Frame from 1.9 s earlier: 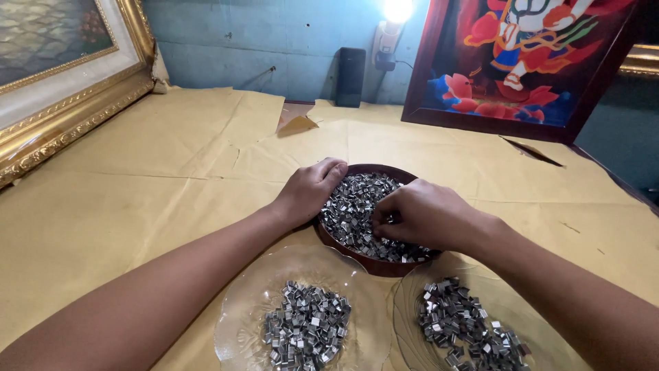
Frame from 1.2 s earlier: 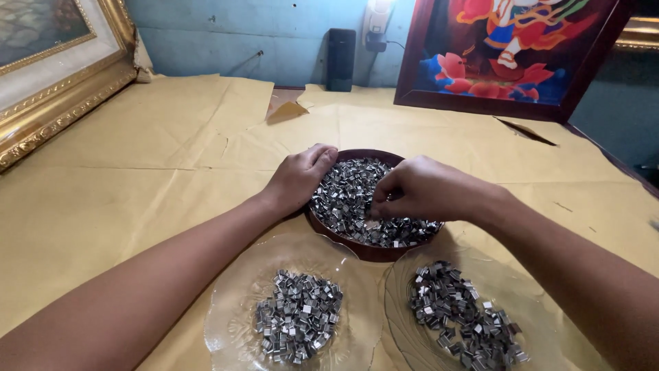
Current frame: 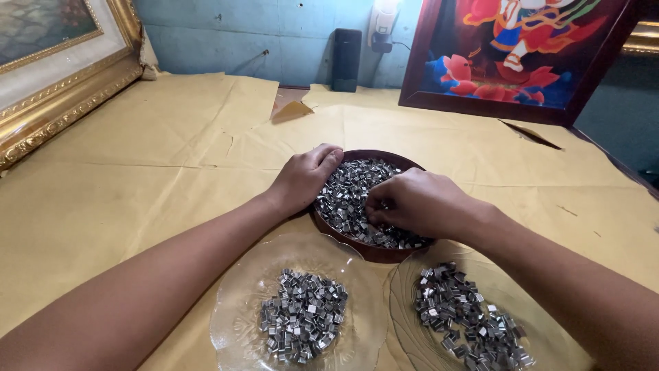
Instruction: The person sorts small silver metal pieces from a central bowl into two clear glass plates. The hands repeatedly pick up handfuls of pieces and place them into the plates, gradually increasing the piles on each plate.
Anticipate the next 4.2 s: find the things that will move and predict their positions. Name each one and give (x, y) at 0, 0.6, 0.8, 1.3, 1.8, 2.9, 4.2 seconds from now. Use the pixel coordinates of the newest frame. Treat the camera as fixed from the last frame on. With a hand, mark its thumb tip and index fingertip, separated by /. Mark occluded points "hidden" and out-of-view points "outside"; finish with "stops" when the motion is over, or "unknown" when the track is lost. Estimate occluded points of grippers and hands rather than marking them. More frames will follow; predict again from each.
right hand: (369, 219)/(372, 216) (365, 215)/(380, 217) (361, 216)/(374, 228) (355, 212)/(375, 232) (375, 220)/(376, 217) (364, 224)/(369, 219) (370, 222)/(372, 219)

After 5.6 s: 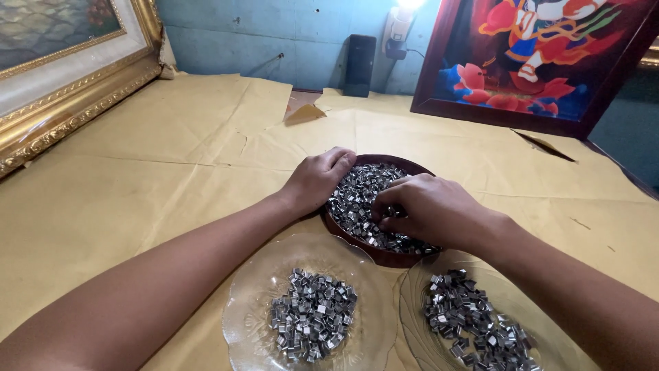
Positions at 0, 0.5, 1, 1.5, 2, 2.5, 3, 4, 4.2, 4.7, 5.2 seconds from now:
small silver metal piece: hidden hidden hidden hidden hidden hidden hidden (393, 219) (404, 221) (326, 271) (326, 271)
right hand: (384, 226)/(377, 218) (385, 223)/(376, 219) (388, 209)/(396, 211) (395, 224)/(396, 219) (377, 227)/(378, 223) (389, 223)/(392, 213) (388, 230)/(379, 225) (396, 223)/(401, 225) (406, 224)/(422, 229) (373, 220)/(360, 218) (384, 237)/(385, 230)

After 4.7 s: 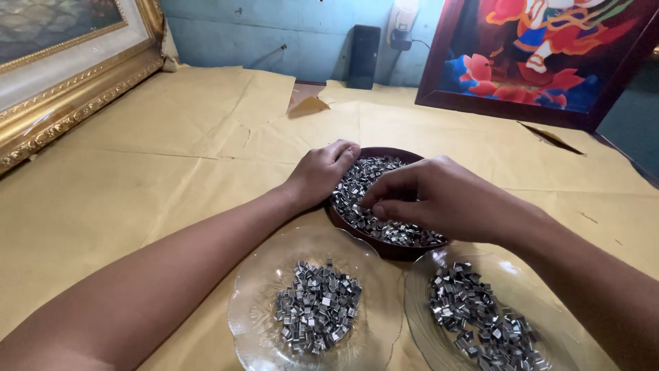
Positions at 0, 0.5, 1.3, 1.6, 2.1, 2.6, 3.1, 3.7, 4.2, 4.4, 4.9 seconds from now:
right hand: (376, 211)/(363, 209) (387, 228)/(389, 221) (392, 215)/(398, 210) (393, 213)/(389, 215) (394, 222)/(385, 221) (385, 215)/(382, 211) (354, 244)/(340, 237) (395, 215)/(392, 206) (396, 218)/(385, 218) (397, 220)/(386, 217) (389, 213)/(387, 220)

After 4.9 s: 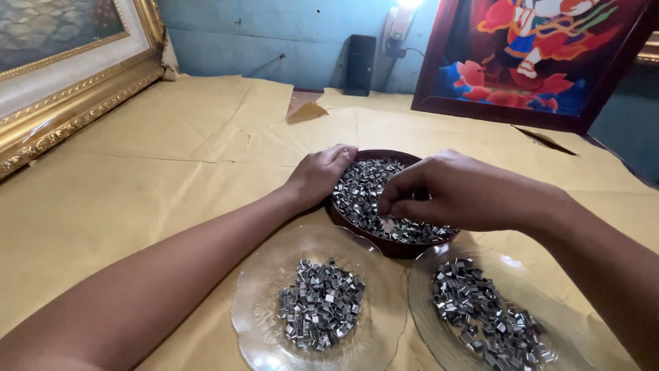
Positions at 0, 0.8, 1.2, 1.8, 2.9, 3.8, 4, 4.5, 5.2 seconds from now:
small silver metal piece: hidden hidden hidden hidden hidden hidden hidden (407, 217) (369, 270)
right hand: (391, 210)/(389, 217) (382, 216)/(382, 214) (389, 215)/(397, 209) (384, 213)/(390, 211) (387, 212)/(390, 209) (384, 210)/(387, 216) (388, 210)/(395, 216) (409, 222)/(431, 231) (368, 265)/(388, 274)

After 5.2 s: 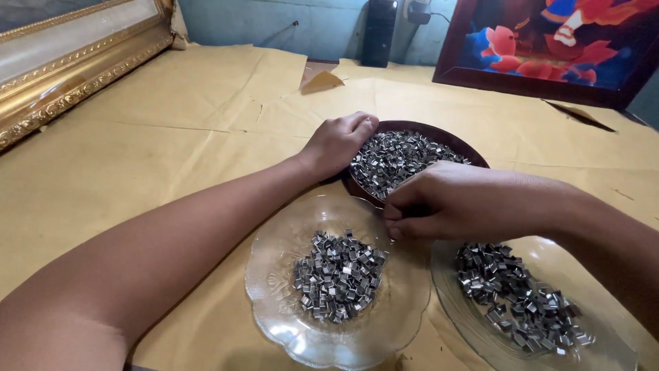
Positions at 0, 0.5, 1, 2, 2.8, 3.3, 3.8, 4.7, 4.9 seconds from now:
small silver metal piece: (391, 239) (380, 252) stops
left hand: (373, 119)/(377, 129) (374, 118)/(378, 128) (372, 118)/(378, 128) (375, 116)/(383, 118) (373, 116)/(381, 119) (373, 116)/(382, 118) (379, 123)/(382, 119) (402, 156)/(410, 154) (386, 156)/(395, 152)
right hand: (391, 232)/(414, 242) (391, 224)/(387, 242) (405, 204)/(393, 208) (407, 190)/(408, 188) (422, 171)/(429, 183) (388, 183)/(401, 214) (455, 119)/(442, 120) (463, 121)/(438, 133) (462, 122)/(437, 135)

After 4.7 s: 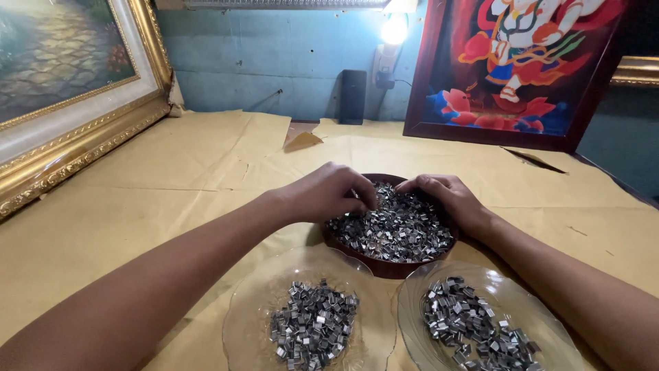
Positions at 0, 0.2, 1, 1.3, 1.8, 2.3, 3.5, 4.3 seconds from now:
left hand: (366, 210)/(374, 208) (355, 211)/(363, 206) (376, 216)/(388, 212) (381, 236)/(387, 232) (378, 230)/(392, 224) (375, 234)/(393, 218) (381, 254)/(389, 250) (381, 243)/(387, 235)

